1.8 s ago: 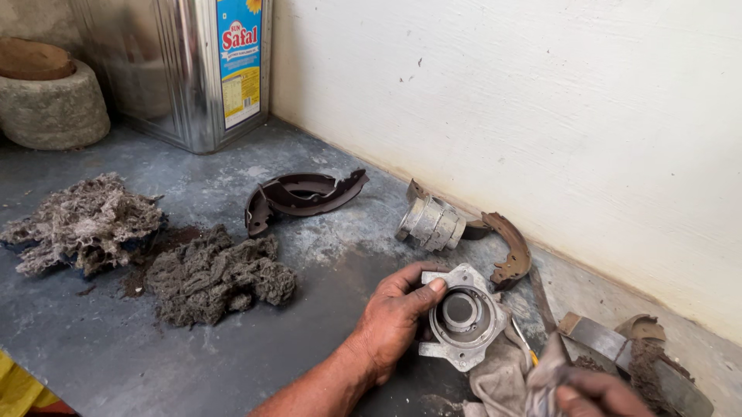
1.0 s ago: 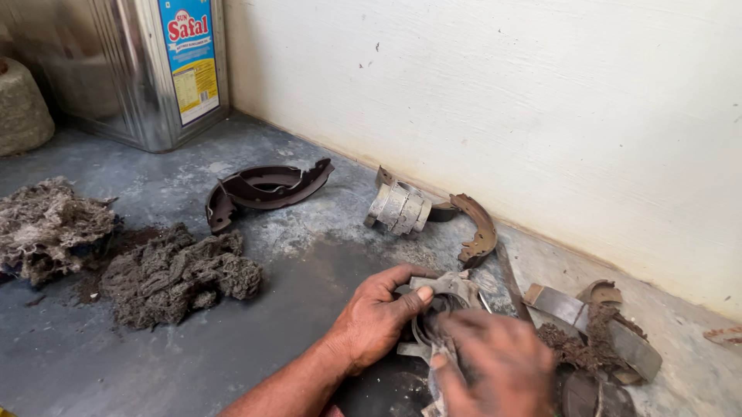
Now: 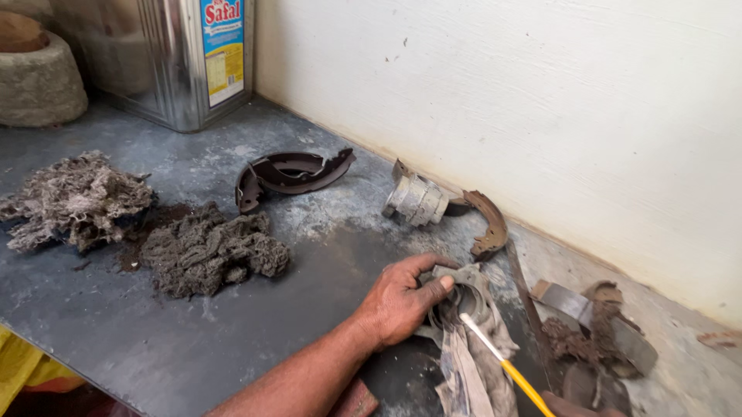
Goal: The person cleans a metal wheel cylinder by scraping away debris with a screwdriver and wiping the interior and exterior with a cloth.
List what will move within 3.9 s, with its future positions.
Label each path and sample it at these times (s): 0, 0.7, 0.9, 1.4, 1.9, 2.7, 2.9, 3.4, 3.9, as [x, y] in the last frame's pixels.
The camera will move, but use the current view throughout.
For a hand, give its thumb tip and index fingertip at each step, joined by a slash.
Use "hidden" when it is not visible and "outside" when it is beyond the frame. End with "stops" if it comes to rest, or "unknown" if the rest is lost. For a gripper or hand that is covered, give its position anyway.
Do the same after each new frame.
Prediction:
grey metal wheel cylinder housing: [457, 303] [457, 303] [462, 309] [469, 303] [468, 307] [471, 309] [470, 306] [472, 307] [467, 314]
dirty off-white cloth: [475, 365] [470, 374] [472, 380] [481, 373] [479, 375] [480, 373] [479, 370] [481, 371] [480, 377]
yellow screwdriver with green handle: [529, 389] [495, 352] [488, 360] [505, 361] [520, 369] [510, 349] [506, 355] [508, 343] [509, 347]
left hand: [451, 280]/[453, 266] [454, 287]/[453, 275] [460, 287]/[461, 274] [463, 288]/[467, 271] [462, 291]/[464, 273] [463, 293]/[463, 276] [464, 293]/[466, 274] [464, 293]/[464, 277] [461, 298]/[461, 278]
right hand: [559, 399]/[543, 362] [531, 397]/[510, 355] [521, 395]/[500, 360] [522, 394]/[507, 359] [531, 403]/[527, 371] [576, 406]/[536, 361] [550, 405]/[521, 371] [560, 395]/[550, 388] [585, 395]/[542, 361]

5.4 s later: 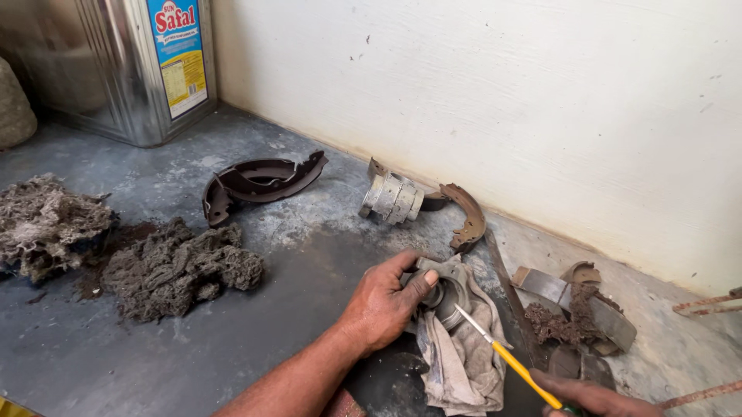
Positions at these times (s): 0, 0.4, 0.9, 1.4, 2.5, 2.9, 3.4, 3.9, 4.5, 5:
grey metal wheel cylinder housing: [437, 292] [436, 292] [429, 291] [424, 285] [423, 285] [418, 283] [420, 285] [422, 283] [438, 288] [436, 291]
dirty off-white cloth: [461, 351] [462, 352] [474, 352] [474, 352] [468, 337] [445, 335] [463, 343] [459, 343] [454, 347] [448, 350]
yellow screwdriver with green handle: [525, 374] [491, 364] [553, 348] [557, 301] [528, 280] [485, 277] [525, 360] [503, 342] [468, 331] [465, 332]
left hand: [436, 274]/[434, 263] [437, 276]/[430, 269] [427, 264]/[421, 266] [421, 256]/[409, 264] [418, 256]/[408, 260] [414, 256]/[405, 260] [417, 259]/[407, 264] [419, 258]/[408, 252] [437, 275]/[428, 260] [437, 283]/[431, 263]
right hand: [545, 409]/[534, 372] [528, 410]/[510, 379] [598, 402]/[581, 369] [534, 311]/[536, 333] [488, 289]/[492, 288] [458, 290]/[468, 279] [563, 407]/[549, 362] [533, 385]/[517, 350] [498, 391]/[484, 344] [499, 371]/[481, 342]

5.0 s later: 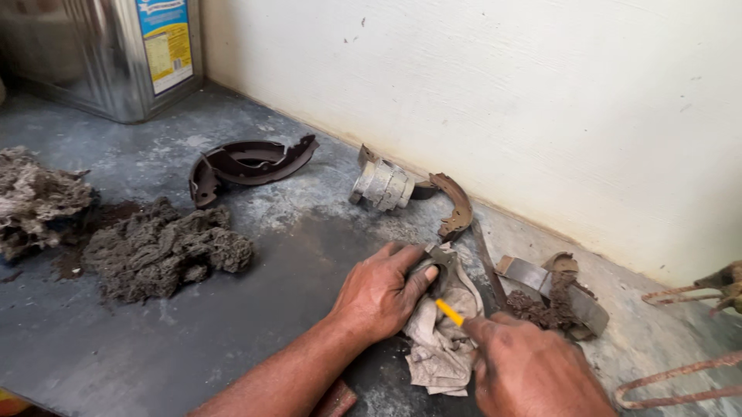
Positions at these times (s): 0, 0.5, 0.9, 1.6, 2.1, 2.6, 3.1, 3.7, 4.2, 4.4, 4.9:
dirty off-white cloth: [441, 336] [448, 337] [449, 339] [443, 343] [449, 340] [454, 338] [449, 335] [451, 332] [444, 321] [460, 322] [508, 327]
yellow screwdriver with green handle: [457, 319] [464, 323] [471, 326] [478, 321] [485, 322] [482, 309] [470, 324] [525, 371] hidden hidden hidden
left hand: [434, 270]/[426, 250] [445, 272]/[438, 254] [445, 276]/[438, 262] [432, 279]/[427, 264] [437, 274]/[433, 257] [441, 273]/[435, 255] [438, 272]/[436, 256] [417, 246]/[417, 246] [426, 249]/[423, 249] [420, 246]/[420, 253] [410, 242]/[420, 251]
right hand: [488, 357]/[471, 329] [509, 364]/[482, 341] [510, 366]/[488, 342] [504, 356]/[496, 332] [514, 353]/[505, 325] [534, 359]/[508, 335] [500, 361]/[484, 331] [537, 393]/[522, 374] [439, 340]/[464, 301] [444, 312]/[462, 291] [560, 316]/[560, 298]

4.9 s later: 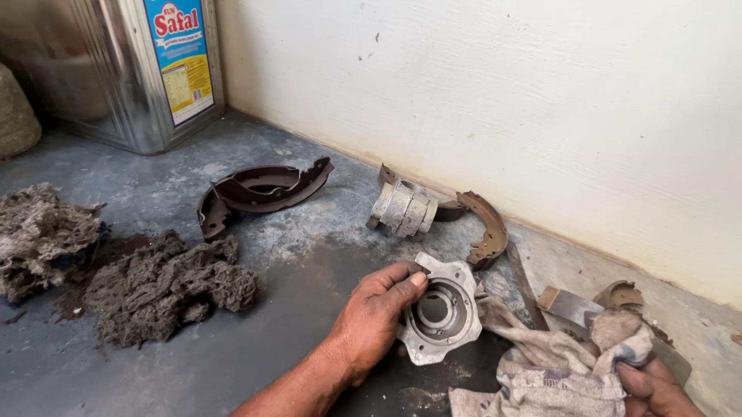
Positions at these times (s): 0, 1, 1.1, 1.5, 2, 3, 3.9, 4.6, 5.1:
grey metal wheel cylinder housing: [438, 308] [427, 328] [432, 326] [438, 328] [443, 319] [444, 319] [438, 326] [440, 327] [448, 311]
dirty off-white cloth: [554, 368] [539, 375] [538, 373] [488, 369] [489, 375] [486, 382] [484, 390] [483, 397] outside
yellow screwdriver with green handle: hidden hidden hidden hidden [545, 390] [506, 370] [516, 412] [502, 416] [489, 369]
left hand: [424, 275]/[438, 284] [423, 302]/[424, 279] [424, 298]/[425, 278] [434, 294]/[438, 265] [443, 309]/[441, 260] [440, 303]/[439, 277] [427, 334]/[427, 296] [421, 333]/[424, 290] [429, 322]/[422, 288]
right hand: [620, 355]/[619, 330] [596, 357]/[590, 337] [578, 355]/[576, 338] [492, 325]/[500, 308] [551, 414]/[568, 397] [557, 410]/[521, 370] outside/[489, 403] outside/[500, 411] outside/[502, 383]

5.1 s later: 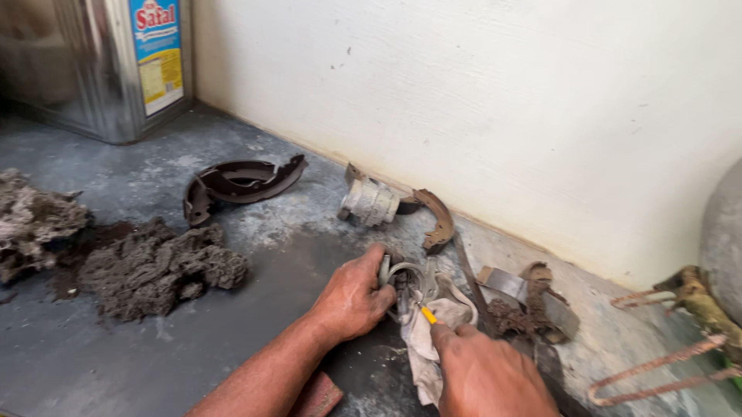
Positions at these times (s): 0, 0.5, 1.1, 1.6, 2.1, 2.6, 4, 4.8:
yellow screwdriver with green handle: [432, 321] [436, 317] [435, 315] [457, 305] [455, 310] [437, 307] [435, 300] [455, 315]
left hand: [389, 289]/[384, 263] [391, 285]/[385, 262] [385, 289]/[386, 262] [383, 281]/[376, 259] [387, 281]/[381, 258] [392, 284]/[382, 263] [388, 277]/[380, 258] [386, 272]/[378, 259]
right hand: [459, 377]/[441, 331] [474, 354]/[441, 331] [468, 347]/[437, 319] [499, 346]/[468, 312] [484, 345]/[464, 312] [477, 343]/[454, 332] [483, 331]/[446, 308] [484, 352]/[468, 322]

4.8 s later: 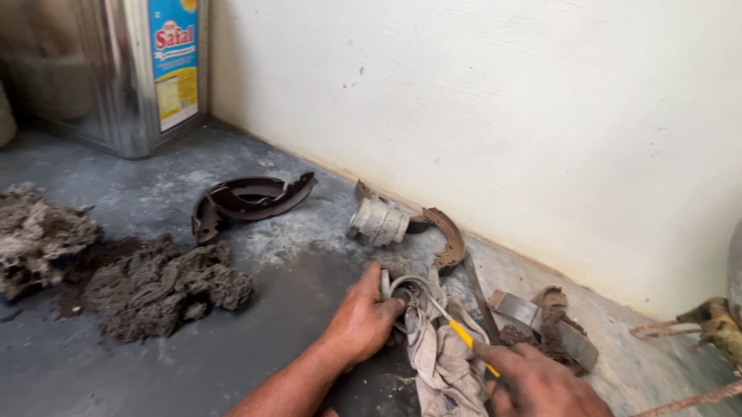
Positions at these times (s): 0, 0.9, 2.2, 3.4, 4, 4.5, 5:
grey metal wheel cylinder housing: [409, 299] [414, 300] [414, 320] [410, 330] [416, 325] stops
dirty off-white cloth: [445, 361] [444, 360] [480, 383] [449, 392] [463, 369] [456, 373] [450, 372]
yellow screwdriver with green handle: [473, 345] [473, 342] [547, 364] [429, 322] [510, 351] [460, 337] [452, 327]
left hand: [401, 299]/[392, 285] [398, 278]/[406, 283] [401, 283]/[400, 304] [402, 286]/[395, 303] [406, 285]/[399, 295] stops
right hand: [505, 388]/[487, 353] [494, 387]/[482, 351] [526, 395]/[528, 368] [426, 316]/[430, 315] [507, 371]/[504, 347] [500, 373]/[474, 328] [485, 332]/[467, 323]

